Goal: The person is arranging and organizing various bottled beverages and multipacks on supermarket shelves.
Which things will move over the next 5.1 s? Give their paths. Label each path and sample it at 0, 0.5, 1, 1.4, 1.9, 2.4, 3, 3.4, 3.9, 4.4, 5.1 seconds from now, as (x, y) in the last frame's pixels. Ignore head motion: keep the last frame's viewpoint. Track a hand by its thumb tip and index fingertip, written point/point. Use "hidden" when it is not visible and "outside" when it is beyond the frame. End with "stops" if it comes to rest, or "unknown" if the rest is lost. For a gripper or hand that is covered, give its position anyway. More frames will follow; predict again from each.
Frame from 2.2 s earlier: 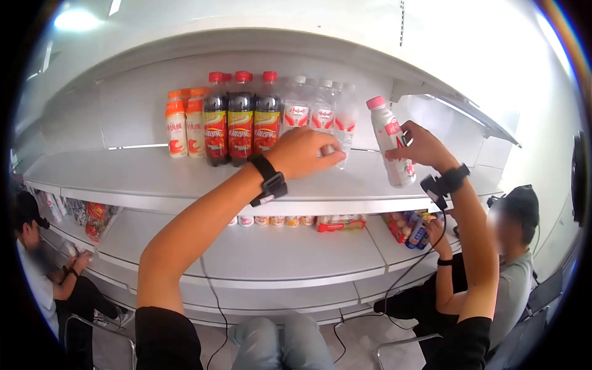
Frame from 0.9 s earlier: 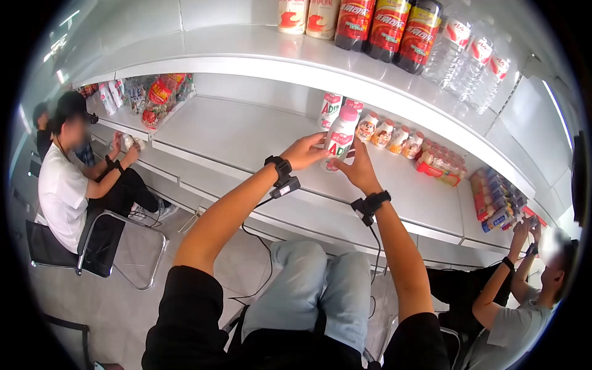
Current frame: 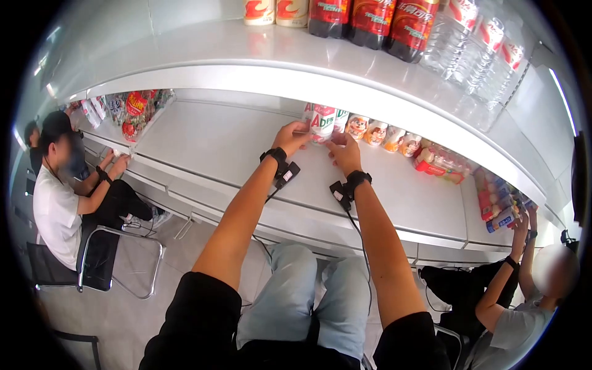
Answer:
clear water bottle with red label: (503, 67) (503, 67) (503, 67) (503, 67) (503, 67) (503, 67) (504, 65) (504, 62) (500, 58) (543, 83) (375, 274)
left hand: (312, 135)/(309, 128) (308, 173)/(308, 168) unknown
right hand: (325, 141)/(334, 140) (335, 184)/(334, 179) unknown

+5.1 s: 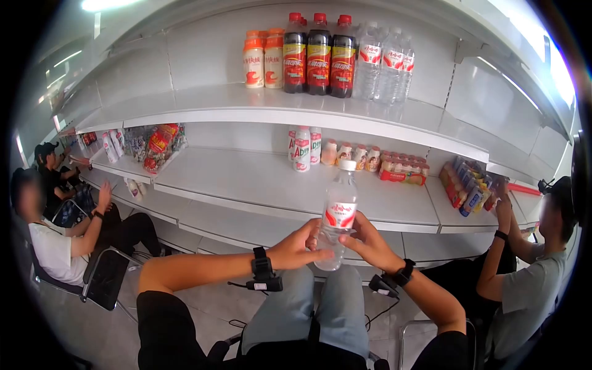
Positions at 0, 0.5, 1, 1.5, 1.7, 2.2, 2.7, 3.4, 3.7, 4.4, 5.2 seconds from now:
clear water bottle with red label: (338, 217) (292, 170) (268, 153) (274, 151) (277, 154) (277, 149) (277, 143) stops
left hand: (330, 255)/(331, 225) (294, 201)/(286, 179) (272, 175)/(266, 157) (278, 156)/(273, 152) (279, 153)/(275, 157) (280, 157)/(275, 156) (287, 181)/(279, 165) (385, 41)/(383, 37) (377, 71)/(379, 67) (384, 74)/(384, 69) (389, 80)/(391, 78)
right hand: (341, 241)/(343, 211) (299, 209)/(305, 185) (272, 183)/(280, 164) (275, 168)/(283, 160) (276, 163)/(282, 156) (276, 167)/(282, 159) (292, 192)/(291, 185) (413, 63)/(417, 59) (400, 78)/(404, 75) (392, 87)/(401, 84) (390, 86)/(401, 86)

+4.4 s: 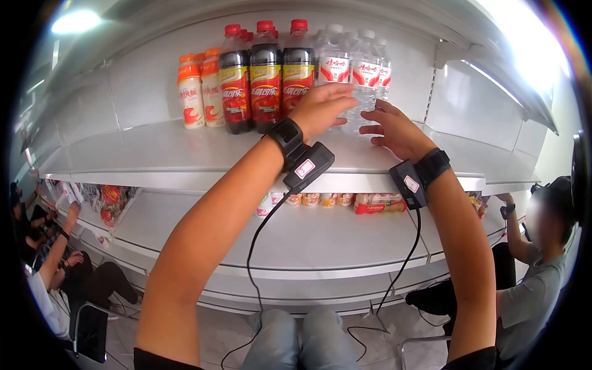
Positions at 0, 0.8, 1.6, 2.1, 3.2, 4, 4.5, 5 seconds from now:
clear water bottle with red label: (364, 81) (365, 83) (372, 87) (385, 95) (216, 221) (220, 189) (221, 198) (213, 191)
left hand: (355, 98)/(353, 90) (362, 106)/(365, 102) (350, 113)/(344, 101) (368, 151)/(354, 120) (217, 246)/(212, 224) (221, 199)/(215, 192) (223, 201)/(212, 193) (242, 254)/(245, 240)
right hand: (367, 113)/(375, 105) (363, 113)/(376, 107) (377, 124)/(384, 114) (393, 147)/(392, 125) (225, 245)/(231, 223) (222, 213)/(230, 198) (223, 217)/(226, 206) (265, 251)/(255, 242)

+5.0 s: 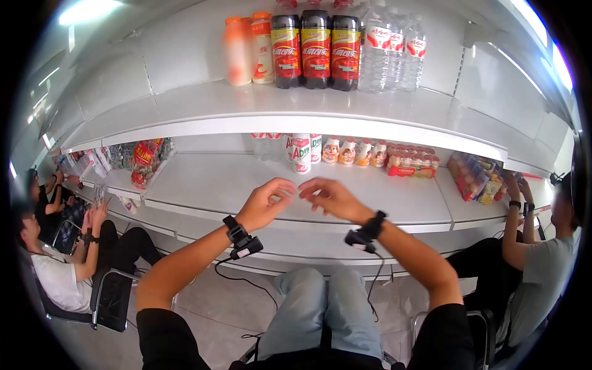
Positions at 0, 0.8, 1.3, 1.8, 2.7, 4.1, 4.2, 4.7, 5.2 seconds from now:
clear water bottle with red label: (376, 48) (376, 48) (377, 48) (384, 49) (383, 45) (223, 160) (225, 159) (228, 147) (237, 148)
left hand: (291, 201)/(293, 187) (372, 72)/(363, 60) (381, 80)/(364, 62) (380, 75)/(360, 53) (383, 77)/(360, 55) (243, 184)/(235, 163) (242, 180)/(238, 163) (243, 161)/(237, 153) (246, 153)/(238, 152)
right hand: (312, 198)/(302, 190) (388, 73)/(391, 65) (381, 81)/(389, 67) (384, 73)/(392, 66) (388, 67)/(382, 65) (245, 183)/(254, 172) (244, 179)/(254, 172) (246, 168)/(251, 159) (246, 170)/(251, 161)

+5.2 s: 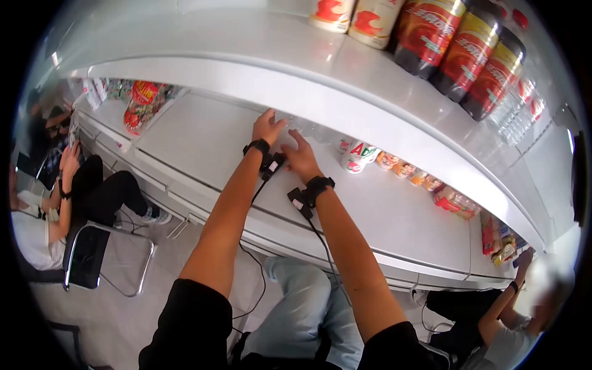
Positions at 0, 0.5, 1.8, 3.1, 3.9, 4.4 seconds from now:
clear water bottle with red label: (528, 118) (528, 118) (528, 118) (525, 110) (558, 143) (476, 343)
left hand: (285, 121)/(275, 115) (284, 140)/(275, 129) (545, 121)/(535, 106) (527, 123)/(517, 104) (548, 168)/(532, 133) (435, 369)/(476, 333)
right hand: (282, 147)/(290, 133) (287, 170)/(287, 156) (538, 128)/(529, 119) (515, 136)/(514, 113) (559, 187)/(549, 163) (446, 349)/(473, 310)

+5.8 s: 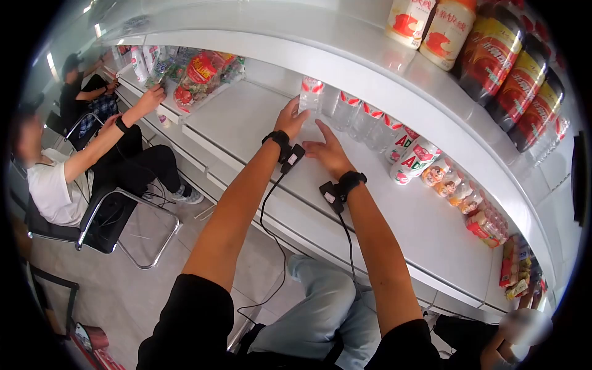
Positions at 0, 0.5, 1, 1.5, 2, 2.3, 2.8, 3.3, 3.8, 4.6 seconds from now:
clear water bottle with red label: (310, 98) (327, 102) (329, 109) stops
clear water bottle with red label: (558, 130) (558, 130) (558, 130) (558, 130) (558, 130) (558, 130) (559, 129) (557, 128) (558, 128) (501, 322)
left hand: (309, 112)/(301, 97) (323, 111)/(317, 98) (323, 119)/(312, 107) (412, 259)/(429, 242) unknown
right hand: (310, 146)/(316, 125) (317, 132)/(329, 121) (329, 145)/(336, 133) (456, 261)/(452, 245) unknown

